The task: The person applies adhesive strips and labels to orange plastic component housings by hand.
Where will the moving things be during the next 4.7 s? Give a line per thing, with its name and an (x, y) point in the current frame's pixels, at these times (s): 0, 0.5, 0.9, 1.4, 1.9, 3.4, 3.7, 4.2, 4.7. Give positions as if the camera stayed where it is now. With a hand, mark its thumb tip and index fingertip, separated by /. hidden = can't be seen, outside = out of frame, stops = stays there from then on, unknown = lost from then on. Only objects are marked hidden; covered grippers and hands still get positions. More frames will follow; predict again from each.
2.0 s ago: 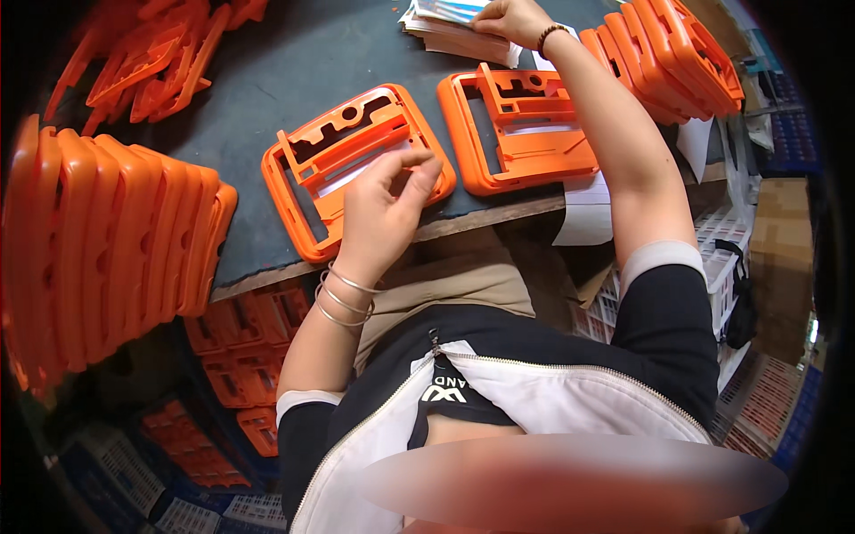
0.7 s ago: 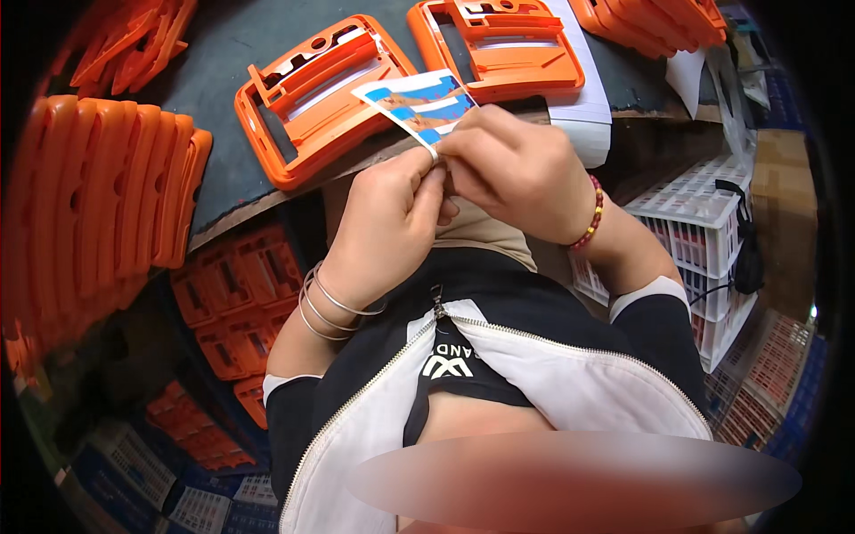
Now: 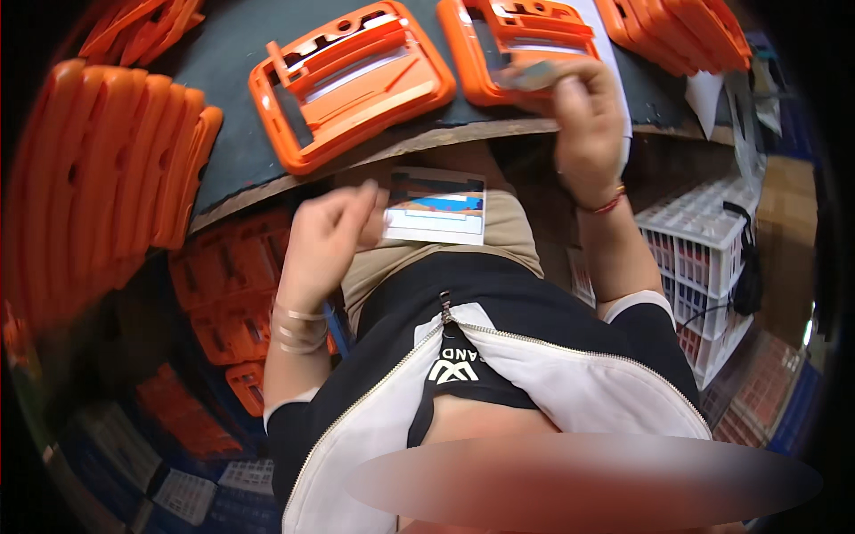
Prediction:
picture sticker sheet: (436, 207) (436, 207) (436, 207) (436, 207) (436, 207) (436, 207) (436, 207) (456, 204) (454, 199)
blue and tan sticker: (532, 76) (376, 132) (373, 84) (363, 71) (359, 66) (341, 69) (339, 74) hidden hidden
left hand: (371, 189)/(378, 202) (392, 130)/(402, 128) (327, 117)/(327, 112) (313, 101)/(292, 83) (309, 91)/(270, 76) (307, 86)/(307, 52) (313, 104)/(305, 76) (422, 233)/(410, 221) (431, 217)/(429, 215)
right hand: (556, 82)/(539, 76) (378, 136)/(368, 112) (425, 54)/(422, 47) (419, 43)/(419, 35) (408, 37)/(426, 18) (354, 58)/(356, 34) (351, 45)/(355, 33) (446, 231)/(435, 202) (443, 211)/(441, 204)

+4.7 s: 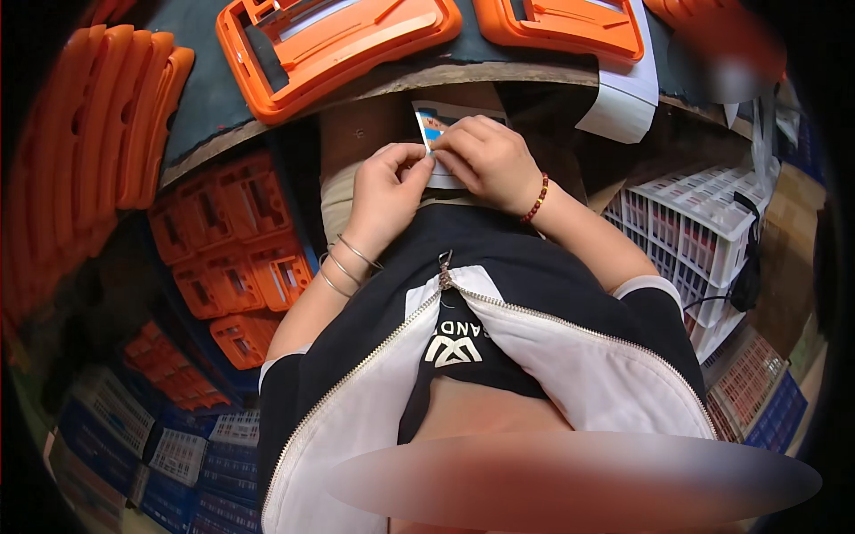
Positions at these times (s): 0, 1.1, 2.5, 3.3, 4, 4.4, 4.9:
orange plastic housing: (561, 13) (561, 13) (561, 13) (561, 13) (568, 2) outside outside
blue and tan sticker: (436, 133) (523, 61) outside outside outside hidden hidden
left hand: (430, 163)/(428, 160) (514, 38)/(512, 52) outside outside outside (514, 9)/outside (190, 18)/outside
right hand: (445, 157)/(443, 149) (521, 110)/(518, 100) (621, 12)/(620, 7) (609, 0)/(624, 2) outside (633, 3)/outside outside

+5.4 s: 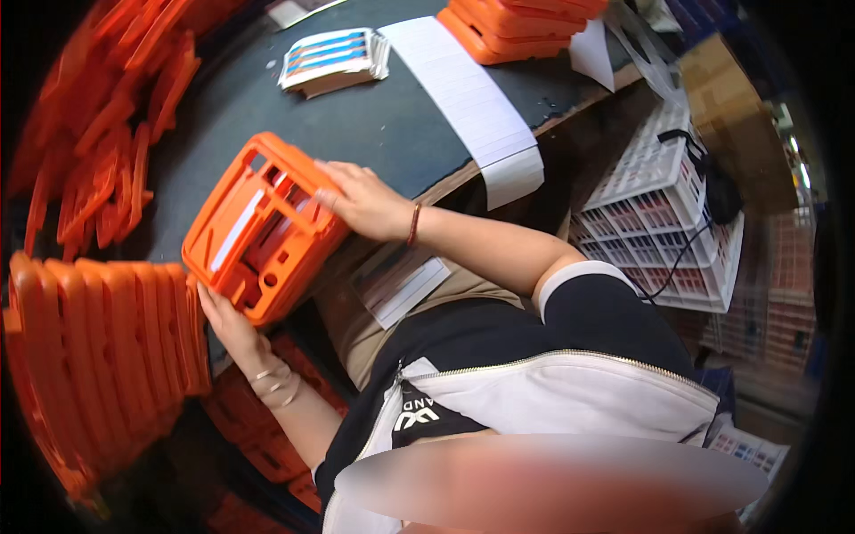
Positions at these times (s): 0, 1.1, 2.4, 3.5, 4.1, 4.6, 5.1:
orange plastic housing: (277, 246) outside hidden hidden hidden hidden hidden
orange plastic housing: (261, 224) outside hidden hidden hidden hidden hidden
orange plastic housing: hidden hidden (99, 180) (305, 212) (284, 210) (276, 206) (276, 206)
orange plastic housing: hidden hidden (214, 67) (410, 130) (399, 128) (388, 135) (388, 135)
left hand: (208, 288)/(203, 274) outside (137, 165)/(128, 155) (296, 209)/(254, 197) (272, 200)/(265, 175) (479, 227)/(467, 209) (500, 188)/(499, 175)
right hand: (319, 195)/(318, 160) outside (225, 76)/(223, 70) (433, 108)/(430, 85) (403, 103)/(382, 91) (490, 159)/(488, 145) (493, 168)/(496, 161)

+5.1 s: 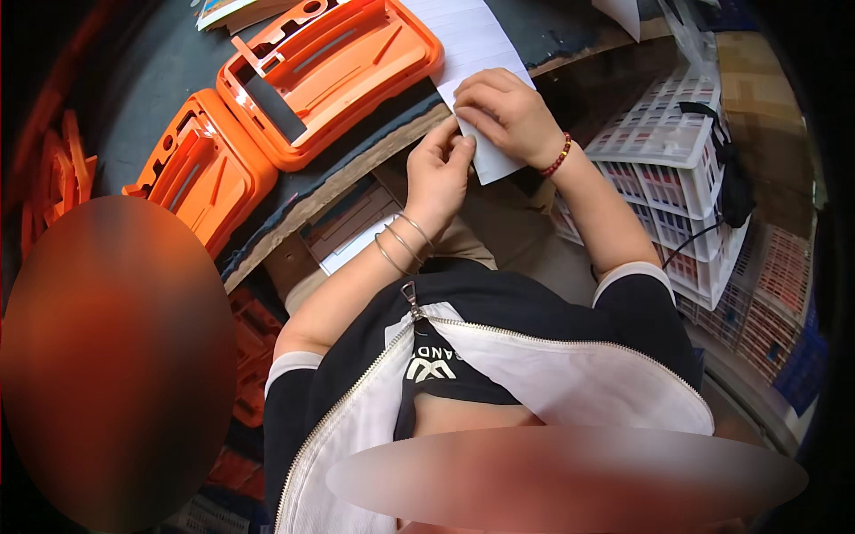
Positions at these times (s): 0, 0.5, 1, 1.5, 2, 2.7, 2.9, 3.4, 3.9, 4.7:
orange plastic housing: (330, 76) (330, 76) (330, 76) (330, 76) (330, 76) (327, 71) (321, 74) (323, 74) (313, 70) (340, 63)
white adhesive strip: (465, 123) (681, 66) (426, 173) (305, 202) (302, 220) (309, 215) (310, 213) (309, 212) (369, 157) (181, 240)
white adhesive strip: hidden hidden (466, 103) (435, 50) (335, 49) (332, 52) (326, 53) (340, 59) (352, 41) (325, 59)
left hand: (470, 137)/(471, 120) (473, 134)/(465, 117) (468, 110)/(467, 106) (395, 87)/(421, 95) (311, 124)/(290, 95) (326, 128)/(308, 103) (327, 128)/(309, 103) (324, 126)/(306, 104) (381, 86)/(358, 51) (221, 254)/(182, 230)
right hand: (462, 114)/(466, 105) (678, 74)/(671, 70) (470, 83)/(471, 78) (450, 115)/(445, 102) (336, 49)/(337, 43) (329, 55)/(332, 44) (336, 51)/(339, 36) (366, 33)/(382, 22) (375, 28)/(392, 6) (191, 252)/(176, 226)

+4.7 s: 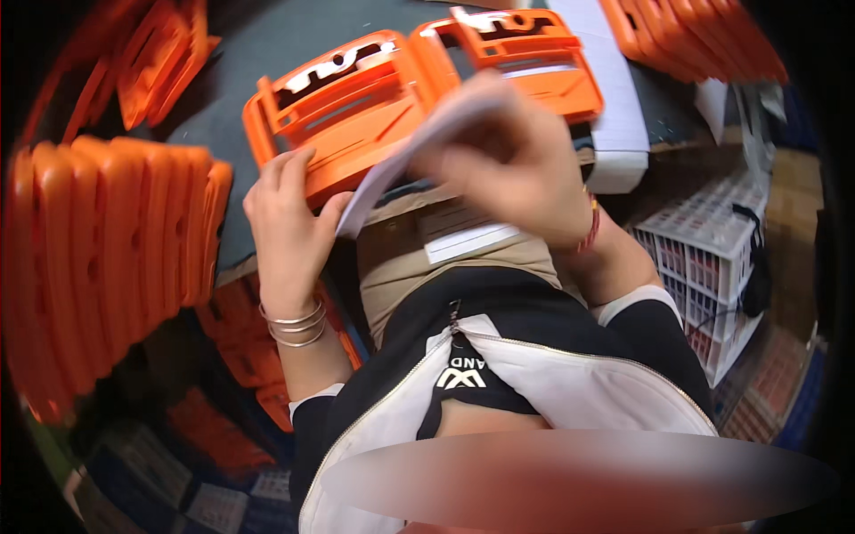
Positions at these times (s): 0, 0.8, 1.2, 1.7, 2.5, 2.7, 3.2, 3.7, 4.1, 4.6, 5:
orange plastic housing: (341, 113) (335, 134) (334, 134) (338, 131) stops
picture sticker sheet: (468, 232) (468, 232) (468, 232) (468, 232) (468, 232) (466, 218) (475, 230) (540, 240) (633, 194) hidden hidden
blue and tan sticker: hidden hidden hidden hidden (453, 211) (454, 208) (454, 208) (592, 188) (700, 197) (572, 141) (536, 68)
white adhesive strip: (407, 150) (354, 121) (343, 127) (352, 127) (344, 124) stops
left hand: (343, 195)/(312, 152) (373, 206)/(343, 175) (372, 205)/(333, 161) (374, 207)/(336, 163) (404, 252)/(390, 245) (445, 244)/(429, 240) (459, 237)/(455, 223) (495, 231)/(494, 234) (606, 215)/(595, 219) (551, 141)/(546, 145) (509, 88)/(502, 75)
right hand: (422, 167)/(413, 133) (356, 124)/(367, 109) (362, 119)/(375, 101) (396, 84)/(416, 82) (441, 129)/(431, 118) (474, 227)/(463, 218) (468, 224)/(464, 215) (626, 181)/(616, 178) (705, 208)/(700, 200) (580, 144)/(594, 120) (582, 57)/(577, 49)

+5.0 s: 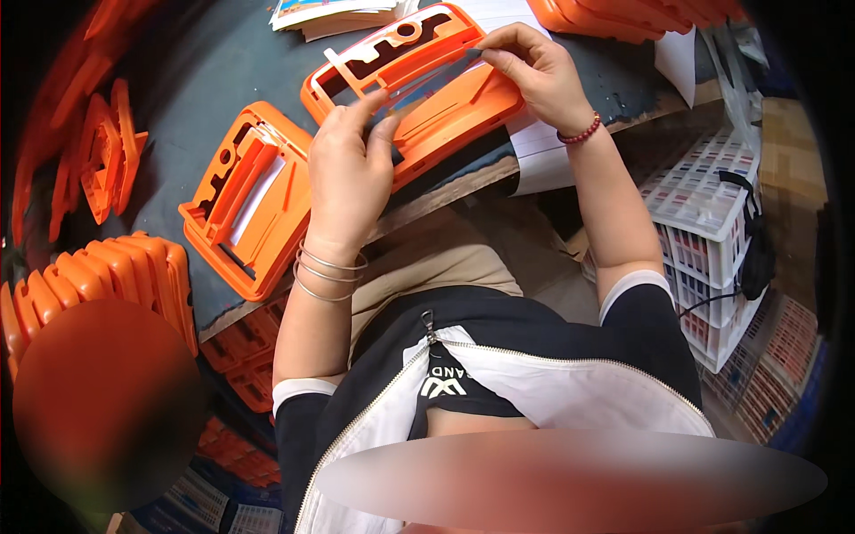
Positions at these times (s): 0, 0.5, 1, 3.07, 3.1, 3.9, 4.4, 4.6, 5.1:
picture sticker sheet: (327, 7) (327, 7) (327, 7) (369, 175) (376, 192) (402, 237) (380, 292) stops
blue and tan sticker: hidden hidden hidden (355, 202) (363, 223) (419, 250) (411, 190) (302, 291) (280, 212)
left hand: (396, 121)/(389, 108) (381, 109)/(350, 95) (377, 107)/(343, 99) (325, 208)/(333, 209) (340, 229)/(345, 228) (380, 297)/(388, 299) (306, 294)/(326, 289) (290, 253)/(312, 244) (259, 257)/(258, 241)
right hand: (484, 54)/(478, 46) (480, 54)/(477, 48) (471, 50)/(480, 42) (400, 219)/(386, 209) (407, 244)/(391, 232) (427, 232)/(425, 232) (444, 199)/(425, 193) (337, 320)/(323, 321) (300, 162)/(295, 142)

